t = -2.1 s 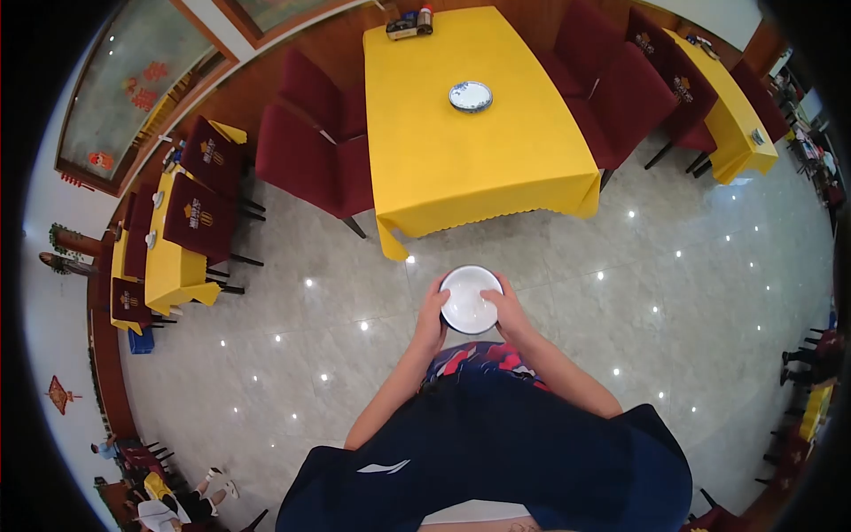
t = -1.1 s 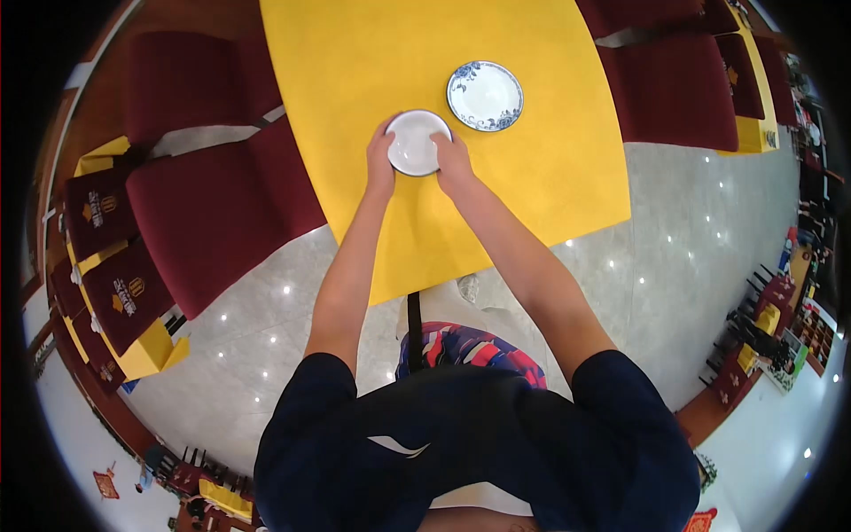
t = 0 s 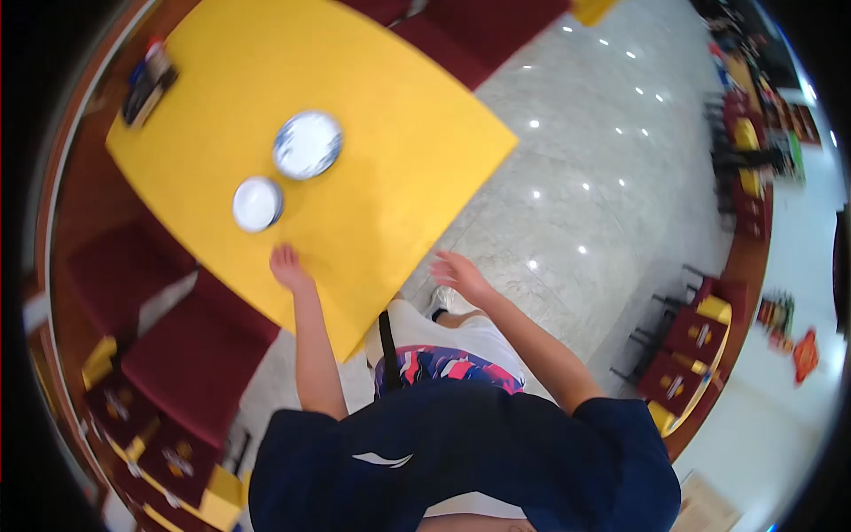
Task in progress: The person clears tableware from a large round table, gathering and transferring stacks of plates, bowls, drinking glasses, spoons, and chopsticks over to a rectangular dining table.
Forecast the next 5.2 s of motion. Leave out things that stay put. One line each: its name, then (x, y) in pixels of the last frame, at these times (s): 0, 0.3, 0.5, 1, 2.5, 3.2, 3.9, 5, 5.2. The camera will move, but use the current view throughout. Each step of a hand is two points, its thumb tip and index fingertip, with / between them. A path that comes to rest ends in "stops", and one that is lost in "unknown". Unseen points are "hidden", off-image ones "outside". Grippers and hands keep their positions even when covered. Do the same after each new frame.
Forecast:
left hand: (271, 257)/(276, 245) (384, 268)/(392, 271) (479, 273)/(483, 280) (616, 388)/(611, 390) (649, 437)/(647, 438) (672, 428)/(671, 428) (680, 420)/(679, 422) (684, 420)/(682, 421) (688, 424)/(686, 422)
right hand: (449, 257)/(438, 254) (570, 358)/(563, 354) (569, 388)/(564, 381) (594, 436)/(594, 430) (628, 471)/(628, 467) (665, 443)/(664, 443) (678, 416)/(680, 413) (689, 426)/(689, 423) (691, 428)/(692, 425)

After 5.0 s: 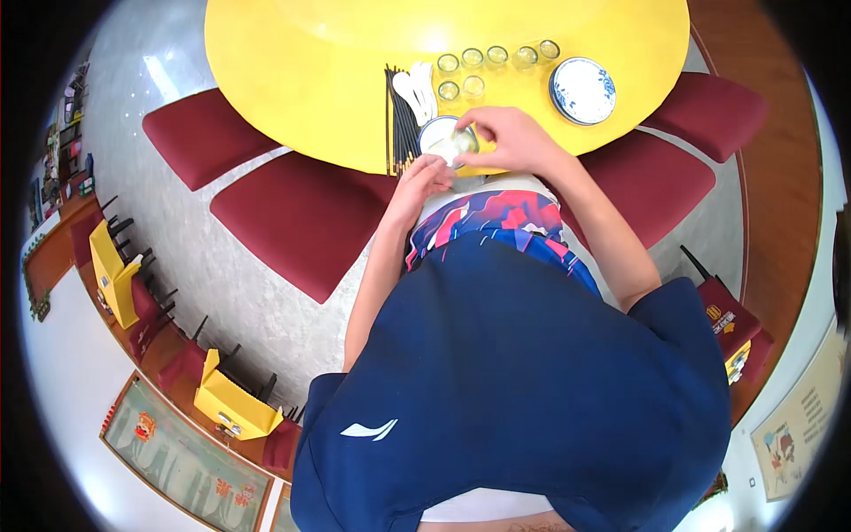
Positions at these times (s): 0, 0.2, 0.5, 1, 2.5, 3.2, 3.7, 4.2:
small clear drinking glass: (461, 141) (432, 176) (403, 188) (363, 212) (363, 223) (399, 206) (396, 206) (380, 212)
small clear drinking glass: (449, 92) (449, 92) (449, 92) (444, 92) (369, 177) (398, 164) (388, 172) (375, 176)
small clear drinking glass: (473, 88) (473, 88) (473, 88) hidden (468, 95) (442, 162) (424, 171) (410, 173)
left hand: (435, 162)/(443, 162) (435, 169)/(447, 156) (407, 177)/(416, 169) (371, 200)/(381, 195) (359, 210)/(382, 181) (387, 194)/(411, 159) (387, 196)/(398, 169) (373, 203)/(390, 172)
right hand: (465, 156)/(466, 129) (434, 191)/(431, 161) (435, 146)/(428, 119) (449, 101)/(438, 83) (468, 106)/(458, 81) (442, 185)/(428, 151) (516, 66)/(509, 45) (519, 91)/(523, 67)

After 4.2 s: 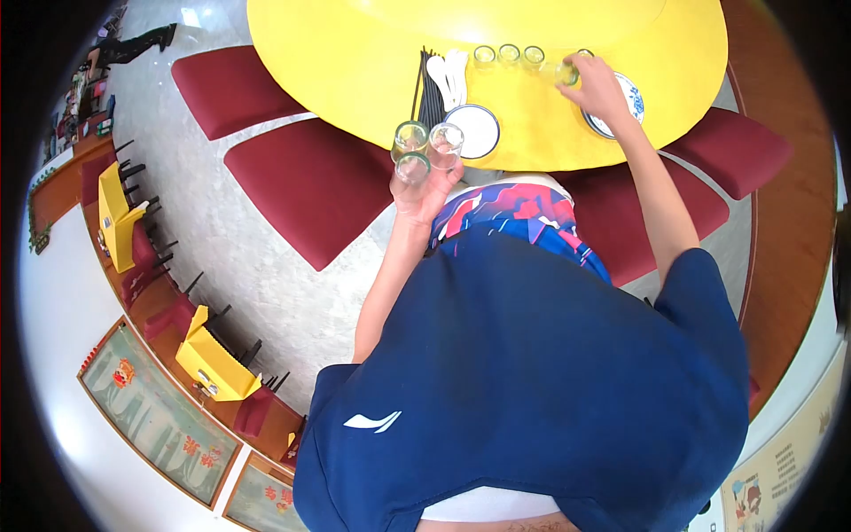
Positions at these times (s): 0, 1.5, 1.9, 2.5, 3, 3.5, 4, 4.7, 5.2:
small clear drinking glass: (412, 169) (379, 370) (360, 407) (330, 420) (266, 420) (238, 397) (215, 392) (189, 369) hidden
small clear drinking glass: (410, 138) (356, 377) (346, 418) (321, 428) (257, 425) (232, 402) (210, 396) (185, 373) (188, 365)
small clear drinking glass: (445, 141) (365, 358) (347, 406) (320, 419) (257, 416) (230, 395) (209, 391) hidden hidden
small clear drinking glass: (568, 73) (373, 383) (354, 412) (326, 417) (261, 414) (233, 395) (213, 392) (192, 371) (193, 363)
left hand: (404, 161)/(425, 136) (375, 368)/(369, 360) (356, 408)/(353, 402) (327, 421)/(326, 417) (263, 418)/(263, 417) (237, 398)/(237, 395) (213, 393)/(213, 390) (189, 370)/(189, 368) (192, 363)/(192, 362)
right hand: (561, 86)/(568, 65) (379, 392)/(373, 370) (358, 425)/(348, 411) (303, 408)/(297, 401) (238, 387)/(235, 383) (226, 387)/(225, 384) (211, 370)/(212, 367) (179, 363)/(178, 361) (177, 353)/(178, 349)

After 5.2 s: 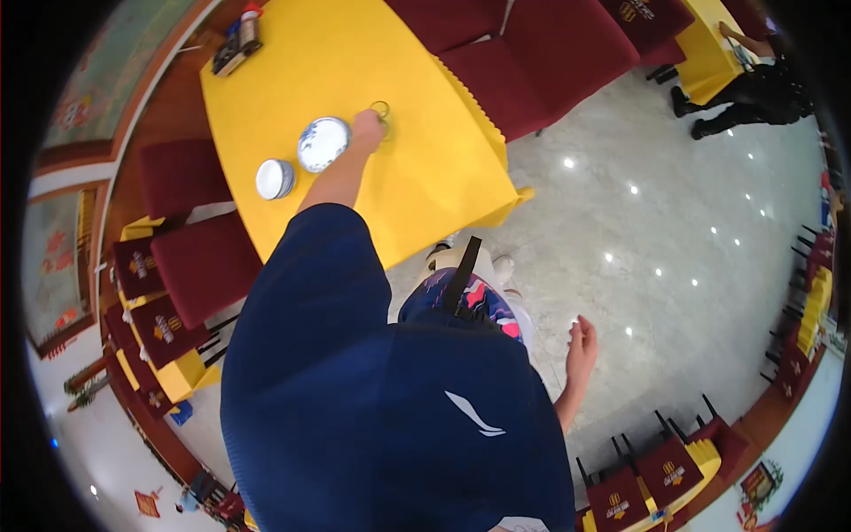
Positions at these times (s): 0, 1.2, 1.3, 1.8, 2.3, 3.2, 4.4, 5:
left hand: (380, 123)/(380, 121) (371, 128)/(364, 115) (370, 137)/(363, 122) (490, 346)/(499, 335) (567, 458)/(559, 456) (566, 527)/(562, 525) outside outside
right hand: (575, 325)/(578, 318) (502, 355)/(507, 348) (500, 370)/(505, 363) (494, 469)/(498, 465) (537, 494)/(539, 490) outside outside outside

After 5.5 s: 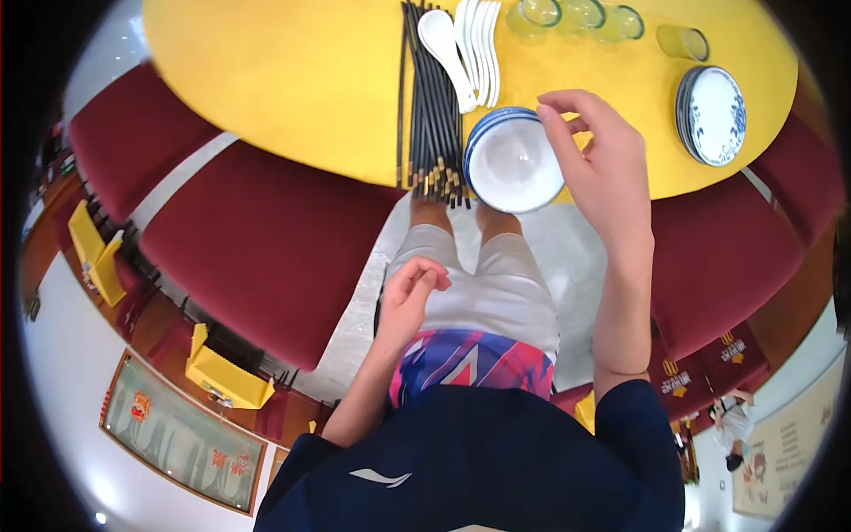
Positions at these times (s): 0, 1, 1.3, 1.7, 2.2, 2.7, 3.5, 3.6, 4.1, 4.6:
bunch of white ceramic spoons: (484, 49) (493, 44) (490, 44) (495, 42) (500, 32) (445, 62) (414, 203) (435, 216) (488, 162) (559, 101)
stack of white blue-rimmed bowls: (515, 160) (515, 160) (515, 160) (515, 160) (515, 160) (515, 160) (520, 166) (519, 168) (558, 136) (634, 96)
left hand: (431, 272)/(443, 276) (407, 188)/(419, 189) (427, 183)/(439, 183) (432, 178)/(446, 179) (426, 158)/(442, 159) (422, 74)/(365, 31) (428, 188)/(433, 155) (452, 201)/(454, 164) (515, 154)/(508, 114) (593, 93)/(581, 79)
right hand: (549, 117)/(556, 113) (483, 73)/(508, 72) (482, 72)/(504, 70) (488, 69)/(512, 76) (496, 65)/(517, 75) (448, 126)/(475, 109) (539, 191)/(581, 150) (541, 178)/(572, 146) (585, 147)/(594, 122) (652, 114)/(655, 105)

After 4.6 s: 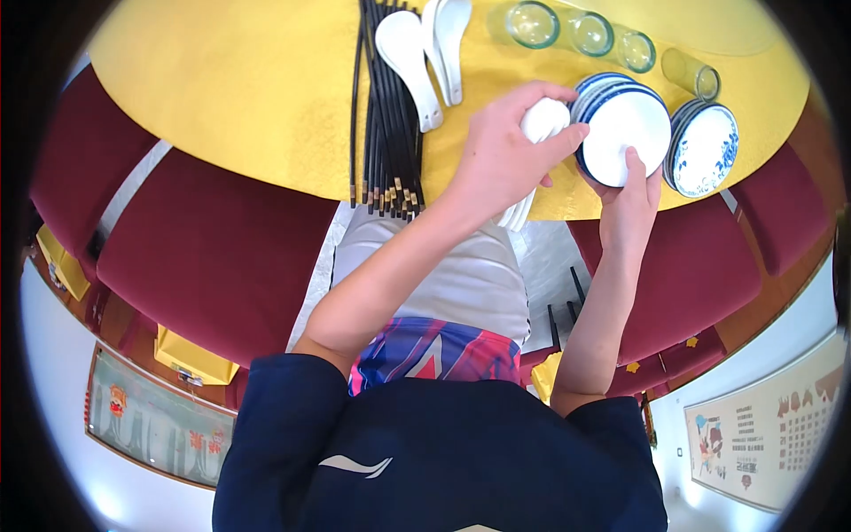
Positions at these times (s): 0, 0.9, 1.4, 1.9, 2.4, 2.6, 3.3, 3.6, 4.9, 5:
bunch of white ceramic spoons: (539, 140) (314, 195) (319, 191) (299, 227) (366, 418) (352, 450) (366, 449) (346, 437) (236, 419) (232, 416)
left hand: (578, 133)/(566, 108) (271, 151)/(311, 125) (289, 142)/(319, 124) (256, 191)/(285, 158) (327, 418)/(323, 395) (323, 455)/(318, 433) (358, 452)/(354, 446) (339, 438)/(337, 431) (234, 421)/(232, 416) (229, 418)/(228, 413)
right hand: (637, 149)/(640, 131) (387, 158)/(425, 149) (370, 150)/(406, 135) (341, 257)/(363, 253) (390, 429)/(400, 418) (377, 458)/(387, 449) (373, 451)/(377, 446) (352, 441)/(355, 436) (236, 420)/(236, 416) (232, 417)/(232, 413)

